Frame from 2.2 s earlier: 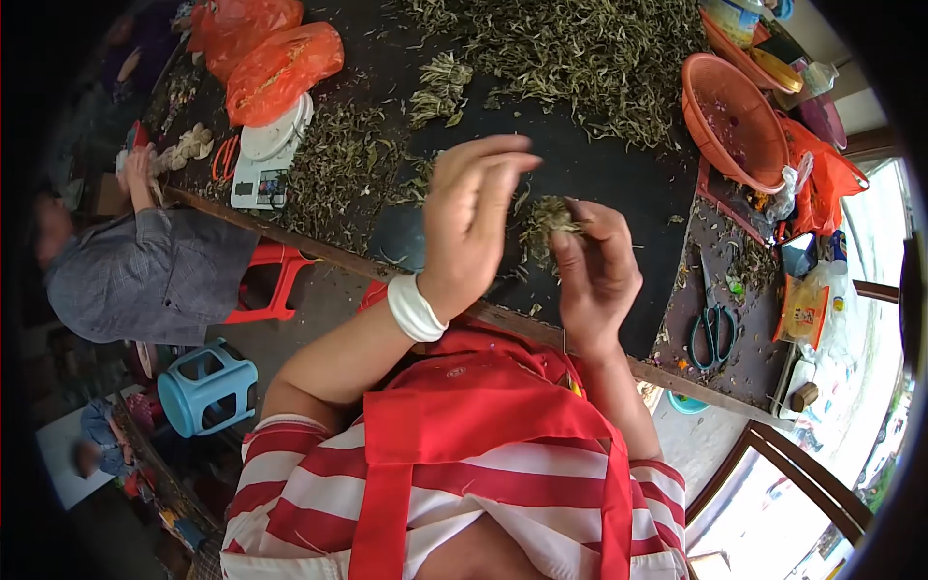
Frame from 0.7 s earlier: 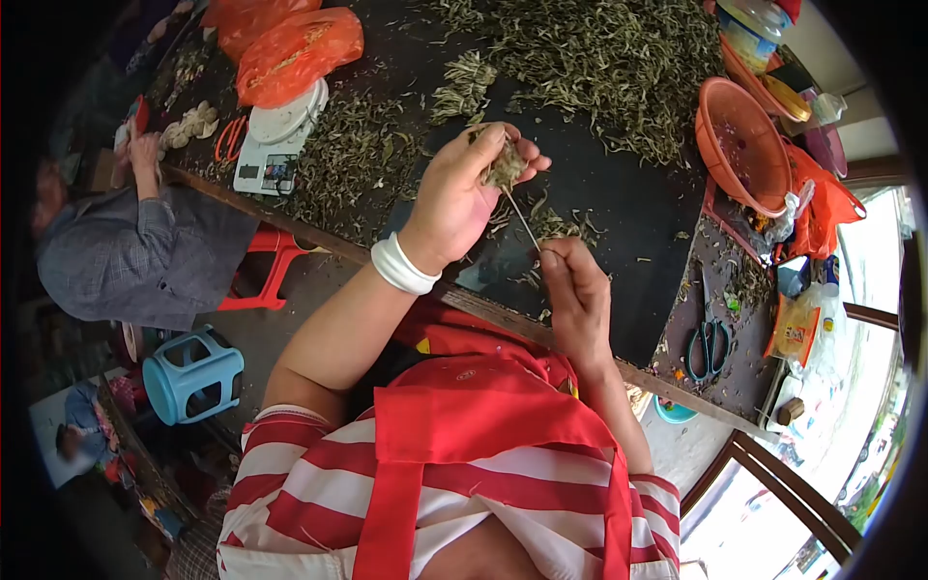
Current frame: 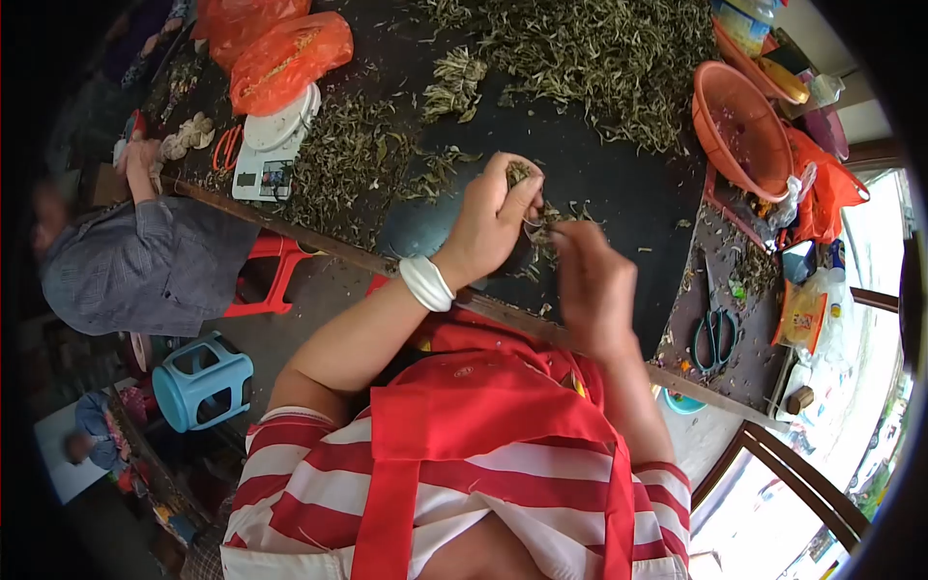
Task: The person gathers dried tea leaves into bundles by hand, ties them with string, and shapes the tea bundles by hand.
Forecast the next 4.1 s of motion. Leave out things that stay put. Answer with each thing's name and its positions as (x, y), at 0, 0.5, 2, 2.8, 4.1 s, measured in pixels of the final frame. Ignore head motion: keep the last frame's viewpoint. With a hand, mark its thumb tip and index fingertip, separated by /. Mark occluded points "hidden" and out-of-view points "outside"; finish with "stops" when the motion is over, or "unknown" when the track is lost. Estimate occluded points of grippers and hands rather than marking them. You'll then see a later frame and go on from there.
tied bundle of dried tea leaves: (519, 177) (577, 290) (527, 211) hidden (568, 240)
thin white string: (539, 222) hidden (545, 264) hidden (642, 327)
left hand: (533, 181)/(540, 177) (583, 301)/(579, 304) (543, 207)/(539, 207) (563, 231)/(560, 223) (557, 209)/(578, 220)
right hand: (564, 248)/(560, 226) (602, 300)/(605, 272) (569, 290)/(564, 281) (556, 284)/(557, 287) (655, 257)/(651, 248)

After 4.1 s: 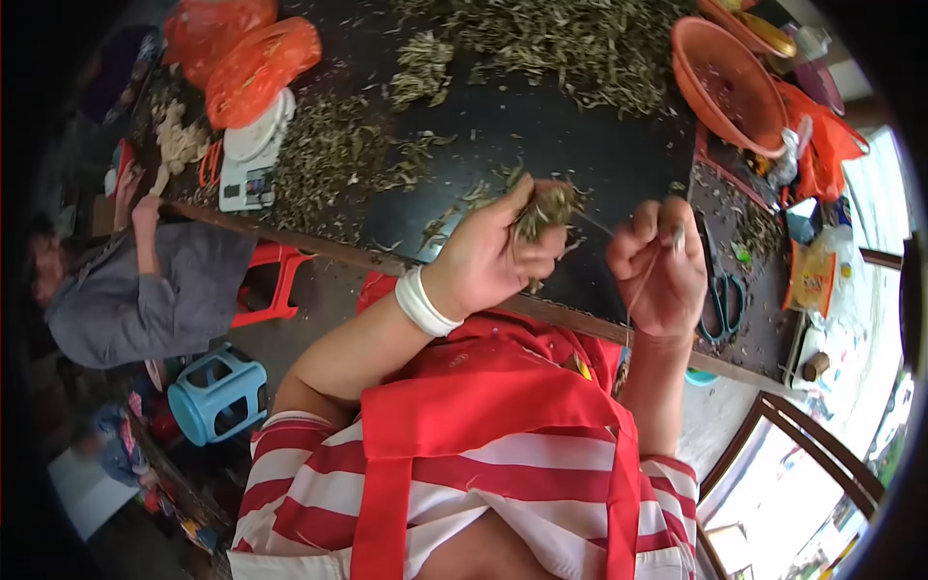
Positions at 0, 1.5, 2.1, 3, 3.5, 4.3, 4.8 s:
tied bundle of dried tea leaves: (544, 210) (554, 203) (576, 222) (553, 188) (586, 137) (444, 57) (425, 59)
thin white string: (632, 297) (553, 292) (566, 300) (557, 284) (558, 279) (485, 184) (532, 276)
left hand: (529, 179)/(551, 188) (570, 175)/(588, 199) (506, 136)/(483, 175) (510, 152)/(496, 169) (517, 149)/(550, 178) (352, 153)/(364, 146) (455, 221)/(470, 214)
right hand: (639, 220)/(633, 210) (567, 220)/(577, 206) (582, 243)/(589, 222) (553, 217)/(562, 194) (585, 154)/(558, 154) (420, 83)/(424, 65) (550, 173)/(542, 163)

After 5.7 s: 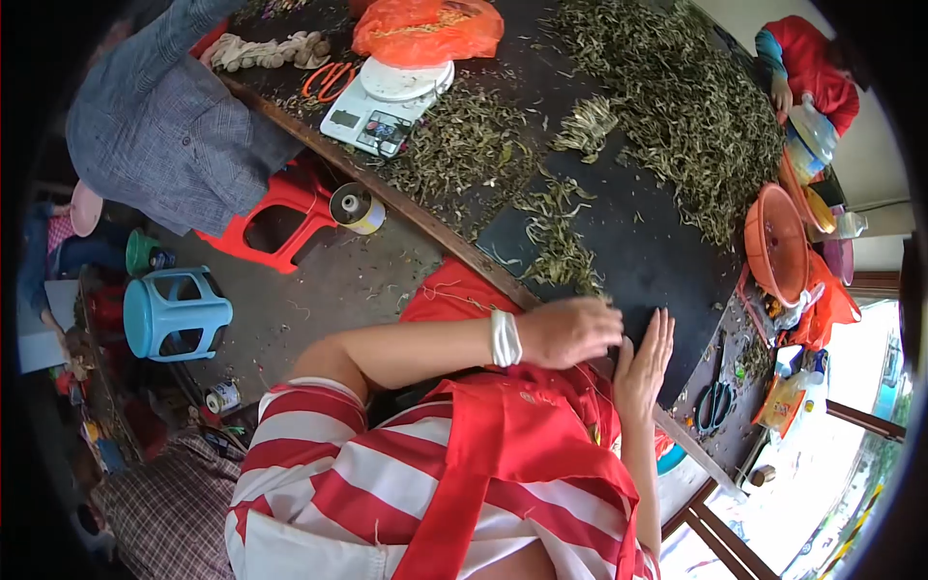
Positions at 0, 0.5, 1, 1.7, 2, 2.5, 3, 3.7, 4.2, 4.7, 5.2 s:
left hand: (603, 352)/(614, 339) (523, 186)/(527, 168) (587, 219)/(592, 214) (590, 218)/(592, 213) (589, 219)/(591, 217) (582, 215)/(584, 200) (641, 214)/(651, 211) (571, 252)/(575, 241) (592, 251)/(595, 242) (602, 258)/(605, 258) (580, 251)/(588, 267)
right hand: (626, 338)/(655, 311) (533, 186)/(531, 154) (700, 145)/(710, 136) (748, 173)/(733, 157) (744, 199)/(733, 172) (707, 227)/(708, 206) (724, 275)/(726, 261) (634, 267)/(639, 263) (630, 271)/(633, 270) (650, 289)/(650, 286) (618, 240)/(619, 233)

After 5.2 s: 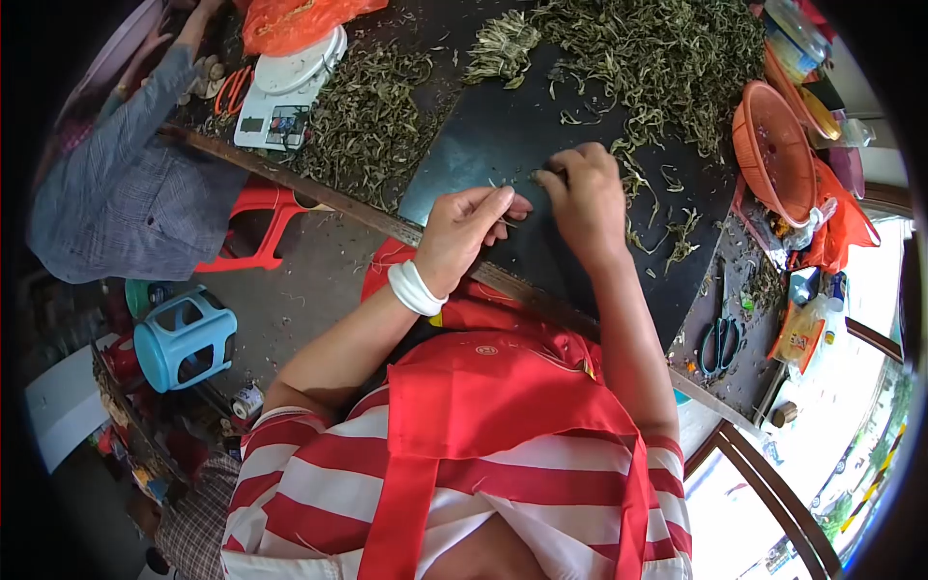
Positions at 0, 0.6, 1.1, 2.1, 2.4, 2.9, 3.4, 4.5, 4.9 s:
small bunch of dried tea leaves: (503, 207) (575, 245) (526, 218) (527, 207) (547, 206) (567, 197) (611, 229) (599, 223) (574, 209)
left hand: (503, 197)/(521, 213) (565, 254)/(562, 258) (534, 226)/(530, 238) (531, 219)/(539, 233) (556, 214)/(565, 230) (569, 206)/(577, 221) (607, 236)/(604, 240) (609, 234)/(616, 247) (575, 218)/(581, 234)
right hand: (560, 171)/(561, 163) (590, 250)/(592, 246) (607, 214)/(612, 219) (565, 224)/(567, 215) (590, 219)/(592, 217) (607, 219)/(609, 217) (657, 197)/(660, 192) (657, 232)/(656, 227) (615, 219)/(620, 212)

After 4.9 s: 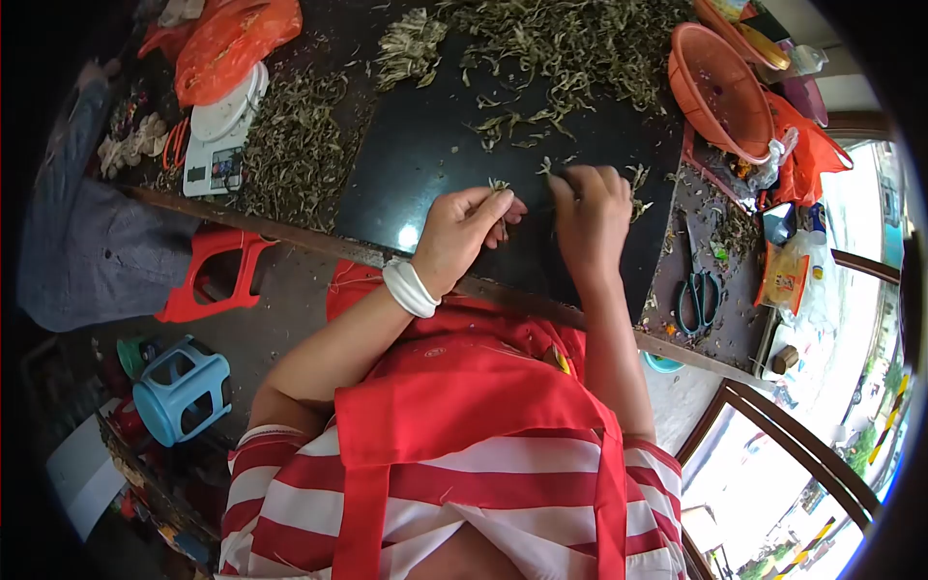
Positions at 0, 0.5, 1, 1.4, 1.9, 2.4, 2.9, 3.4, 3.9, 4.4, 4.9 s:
small bunch of dried tea leaves: (500, 191) (526, 196) (537, 200) (519, 227) (558, 228) (572, 208) (411, 162) (399, 174) (541, 208) (525, 161) (451, 142)
left hand: (502, 200)/(514, 215) (534, 206)/(536, 225) (535, 206)/(540, 222) (529, 222)/(534, 237) (564, 231)/(564, 246) (571, 213)/(573, 230) (420, 152)/(438, 168) (399, 174)/(426, 178) (535, 215)/(535, 224) (524, 164)/(539, 180) (445, 149)/(465, 161)
right hand: (550, 192)/(554, 183) (637, 205)/(637, 207) (645, 173)/(642, 172) (548, 251)/(545, 233) (623, 233)/(623, 245) (582, 230)/(583, 228) (553, 133)/(556, 129) (488, 163)/(486, 156) (551, 221)/(554, 216) (537, 186)/(537, 181) (509, 151)/(511, 117)

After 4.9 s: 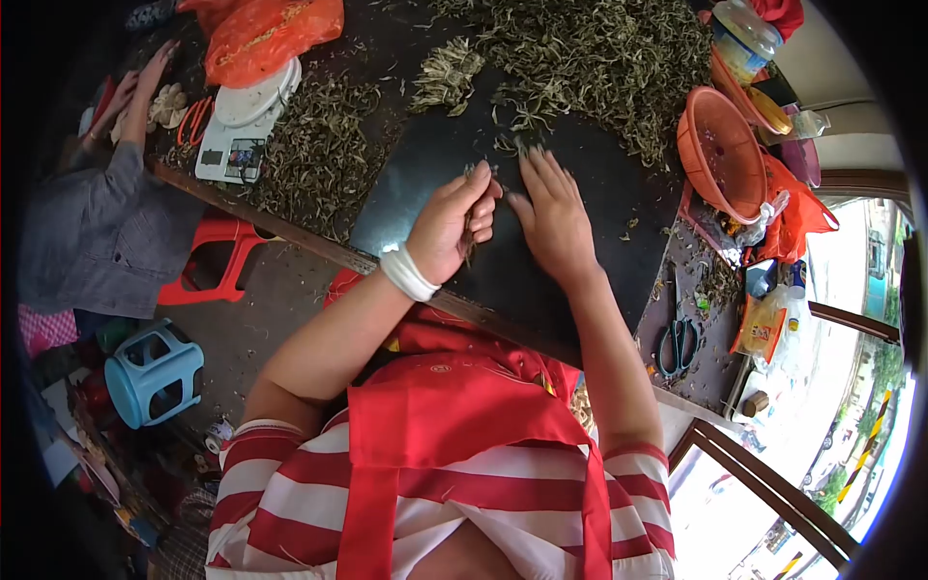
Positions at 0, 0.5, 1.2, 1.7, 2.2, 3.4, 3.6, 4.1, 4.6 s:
small bunch of dried tea leaves: (478, 177) (436, 177) (436, 192) (472, 193) (517, 173) (523, 460) (285, 512) (510, 425) (482, 389)
left hand: (472, 182)/(489, 197) (443, 175)/(460, 185) (437, 196)/(456, 208) (478, 196)/(495, 204) (520, 192)/(523, 187) (522, 298)/(551, 317) (483, 314)/(515, 332) (506, 277)/(526, 300) (482, 250)/(496, 282)
right hand: (526, 192)/(534, 160) (491, 177)/(490, 141) (576, 187)/(583, 170) (523, 204)/(521, 199) (651, 183)/(643, 178) (625, 232)/(628, 230) (593, 234)/(599, 233) (588, 181)/(593, 171) (597, 186)/(601, 183)

